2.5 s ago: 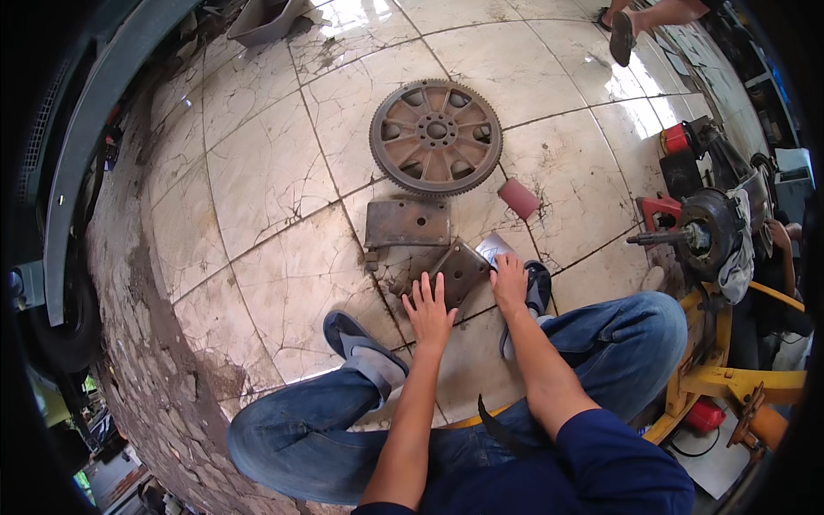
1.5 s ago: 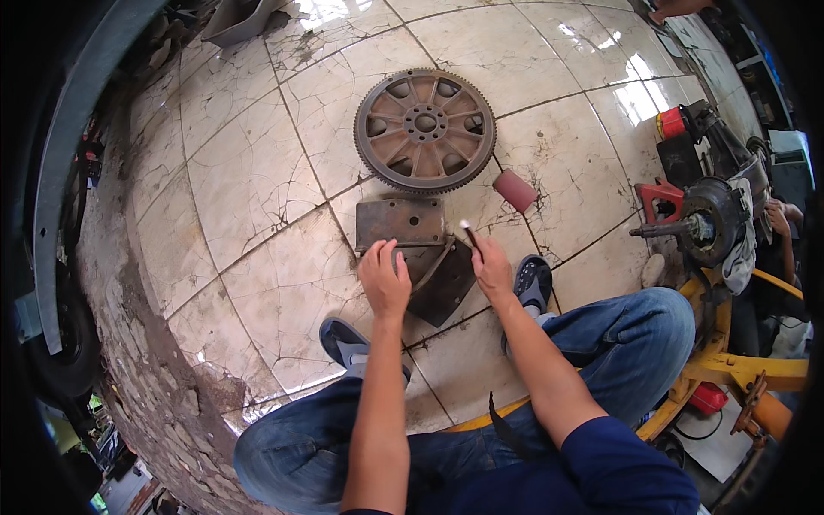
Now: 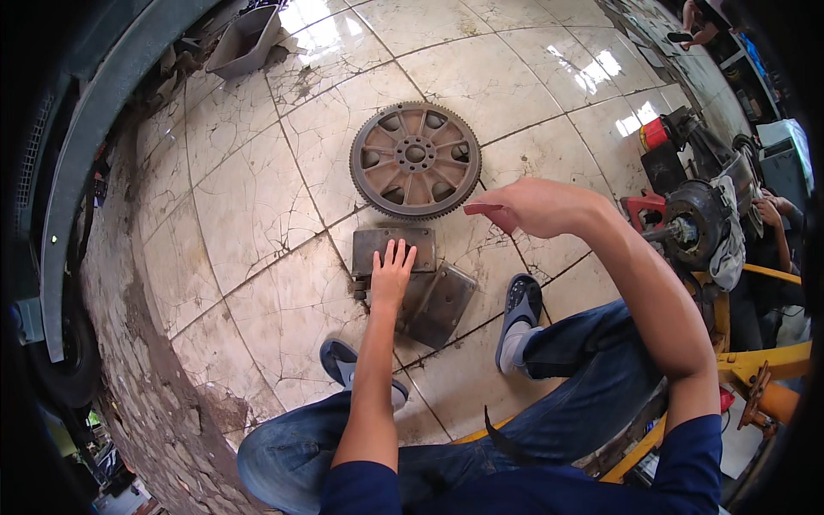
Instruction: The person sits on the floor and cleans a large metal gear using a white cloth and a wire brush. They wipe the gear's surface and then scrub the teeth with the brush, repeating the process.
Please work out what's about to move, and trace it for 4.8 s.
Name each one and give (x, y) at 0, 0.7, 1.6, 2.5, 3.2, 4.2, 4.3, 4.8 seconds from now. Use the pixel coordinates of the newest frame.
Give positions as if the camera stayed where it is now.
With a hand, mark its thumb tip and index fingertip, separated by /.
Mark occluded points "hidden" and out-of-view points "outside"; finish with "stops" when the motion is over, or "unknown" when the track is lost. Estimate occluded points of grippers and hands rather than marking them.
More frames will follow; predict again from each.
large toothed metal flywheel gear: (416, 160) (416, 160) (416, 160) (416, 158) (411, 160) (404, 258) (404, 265) (376, 266)
white-backed red sandpaper sheet: (487, 211) (480, 208) (486, 183) (496, 168) (507, 141) (465, 160) (458, 167) (437, 183)
left hand: (401, 270)/(412, 246) (439, 222)/(437, 203) (435, 214)/(435, 202) (449, 212)/(447, 200) (440, 215)/(410, 208) (394, 239)/(386, 268) (393, 247)/(384, 275) (380, 233)/(362, 254)
right hand: (509, 213)/(473, 207) (506, 214)/(471, 209) (512, 194)/(480, 183) (517, 196)/(494, 165) (533, 173)/(523, 148) (497, 165)/(478, 160) (493, 171)/(470, 165) (473, 213)/(436, 185)

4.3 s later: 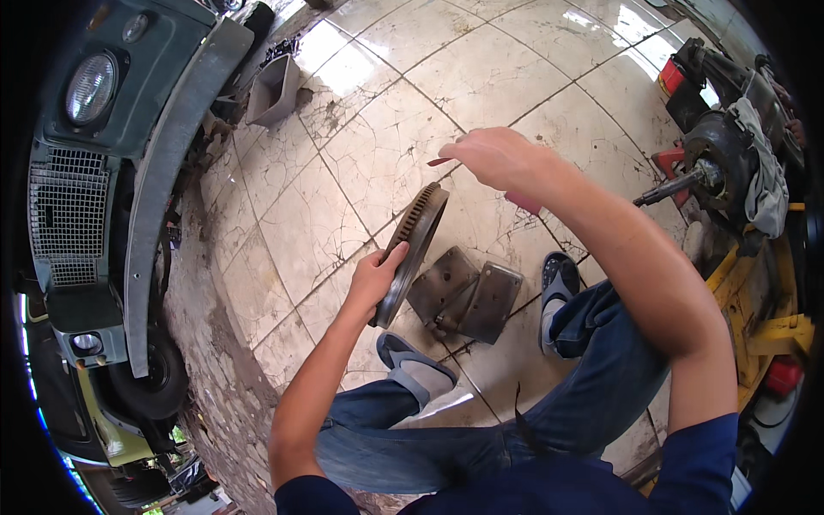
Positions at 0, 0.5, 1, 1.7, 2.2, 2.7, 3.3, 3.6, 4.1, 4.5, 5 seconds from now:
large toothed metal flywheel gear: (411, 254) (368, 262) (342, 273) (346, 267) (327, 275) (305, 292) (309, 292) (328, 282) (353, 267) (358, 266) (345, 267)
white-backed red sandpaper sheet: (440, 161) (420, 179) (403, 244) (448, 233) (435, 219) (417, 234) (432, 255) (414, 269) (427, 242) (434, 247) (441, 239)
left hand: (404, 240)/(405, 266) (389, 230)/(386, 250) (387, 240)/(388, 263) (373, 267)/(367, 274) (378, 254)/(368, 271) (386, 255)/(379, 274) (388, 263)/(375, 279) (371, 260)/(370, 269) (360, 268)/(361, 273) (362, 270)/(362, 273) (365, 259)/(362, 273)
right hand: (471, 157)/(453, 157) (458, 199)/(419, 181) (428, 261)/(392, 246) (464, 249)/(435, 229) (457, 245)/(427, 225) (445, 251)/(413, 238) (453, 264)/(420, 252) (443, 267)/(406, 258) (442, 262)/(412, 246) (451, 268)/(420, 247) (458, 261)/(428, 240)

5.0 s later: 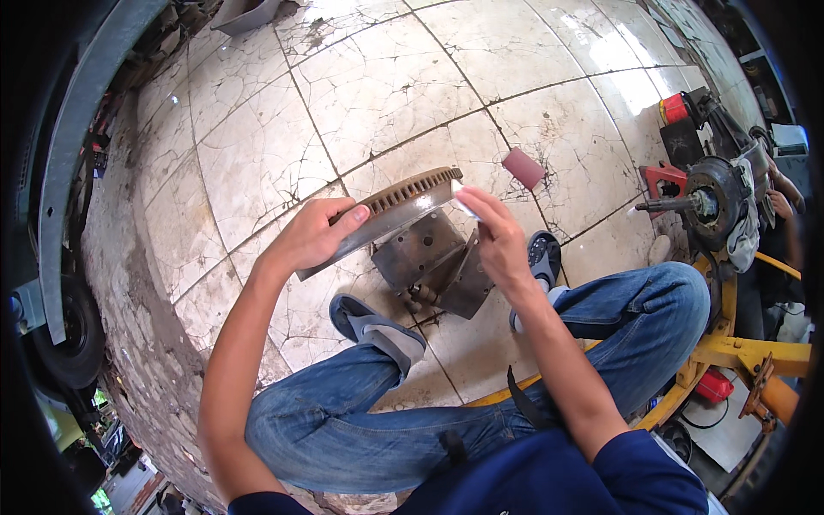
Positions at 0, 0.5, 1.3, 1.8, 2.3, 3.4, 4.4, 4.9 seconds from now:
white-backed red sandpaper sheet: (462, 200) (430, 228) (430, 213) (404, 230) (423, 205) (450, 219) (413, 209) (420, 216)
left hand: (368, 208)/(350, 225) (366, 215)/(350, 234) (364, 210)/(352, 221) (364, 200)/(359, 210) (380, 189)/(368, 209) (394, 201)/(372, 221) (368, 176)/(350, 217) (357, 181)/(347, 216)
right hand: (474, 229)/(451, 198) (450, 244)/(420, 223) (453, 236)/(424, 211) (436, 246)/(403, 223) (448, 233)/(415, 197) (456, 241)/(427, 226) (440, 225)/(405, 204) (446, 225)/(412, 208)

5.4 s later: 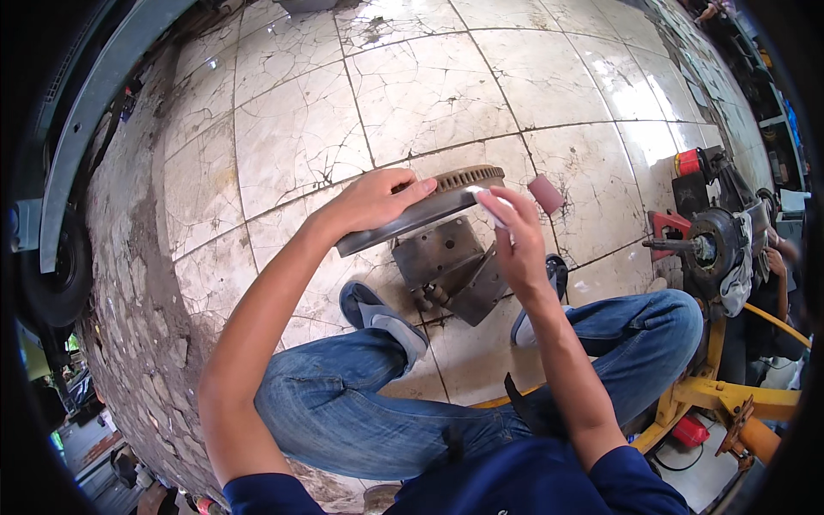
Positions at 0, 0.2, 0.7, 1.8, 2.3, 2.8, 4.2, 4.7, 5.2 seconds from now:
large toothed metal flywheel gear: (422, 209) (423, 210) (443, 199) (451, 192) (449, 191) (457, 189) stops
white-backed red sandpaper sheet: (491, 207) (500, 205) (480, 210) (515, 188) (476, 197) (512, 186) (488, 198) (566, 148) (487, 187)
left hand: (430, 184)/(412, 199) (416, 203)/(406, 200) (446, 182)/(436, 182) (446, 185)/(436, 163) (450, 187)/(445, 168) (453, 179)/(453, 166) (464, 181)/(461, 169) stops
right hand: (507, 226)/(485, 192) (510, 226)/(488, 191) (496, 225)/(475, 199) (516, 203)/(503, 179) (498, 212)/(474, 187) (514, 203)/(495, 182) (514, 218)/(498, 193) (571, 159)/(549, 120) (531, 201)/(495, 170)

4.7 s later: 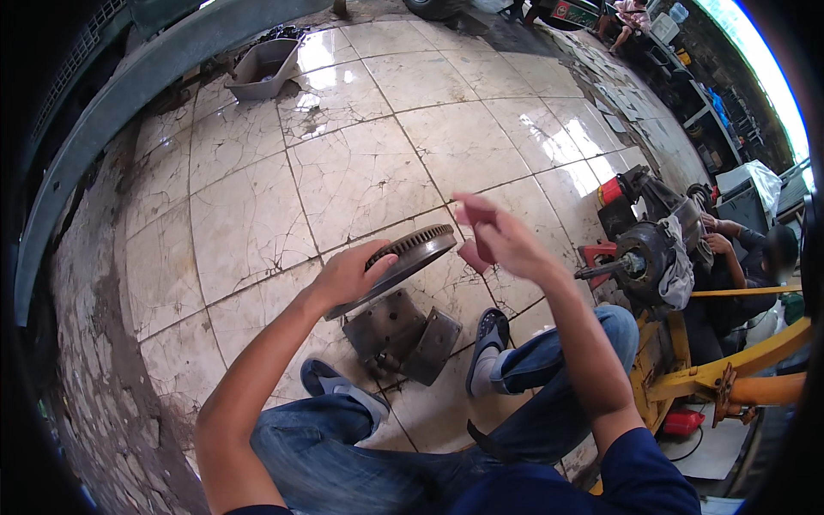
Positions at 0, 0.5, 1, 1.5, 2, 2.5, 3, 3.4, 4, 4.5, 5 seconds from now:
white-backed red sandpaper sheet: (474, 215) (411, 261) (424, 254) (428, 245) (470, 273) (445, 261) (418, 249) (415, 251) (420, 260) (404, 285) (405, 274)
left hand: (394, 260)/(391, 247) (394, 259)/(392, 245) (389, 253)/(381, 242) (382, 263)/(372, 254) (381, 262)/(369, 252) (381, 260)/(374, 252) (377, 256)/(368, 250) (379, 257)/(377, 250) (380, 259)/(377, 253) (381, 263)/(381, 260) (367, 270)/(369, 262)
right hand: (479, 224)/(457, 195) (450, 266)/(414, 246) (434, 272)/(409, 254) (445, 263)/(425, 247) (453, 251)/(452, 248) (446, 236)/(452, 234) (420, 279)/(404, 265) (413, 290)/(402, 265) (427, 278)/(409, 255) (414, 296)/(398, 270) (416, 282)/(398, 256)

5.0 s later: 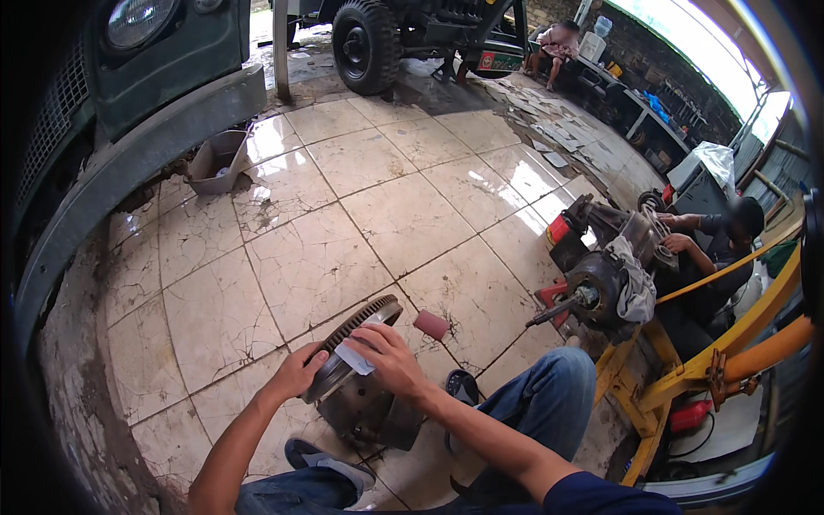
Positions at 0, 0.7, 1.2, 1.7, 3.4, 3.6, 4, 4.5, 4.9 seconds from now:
white-backed red sandpaper sheet: (357, 354) (351, 361) (352, 362) (353, 359) (358, 362) (340, 379) (342, 374) (366, 343) (393, 318)
right hand: (369, 360)/(348, 340) (361, 367)/(341, 349) (360, 368)/(342, 349) (361, 365)/(342, 346) (364, 371)/(347, 354) (348, 390)/(329, 378) (352, 382)/(332, 369) (384, 354)/(355, 341) (408, 326)/(386, 311)

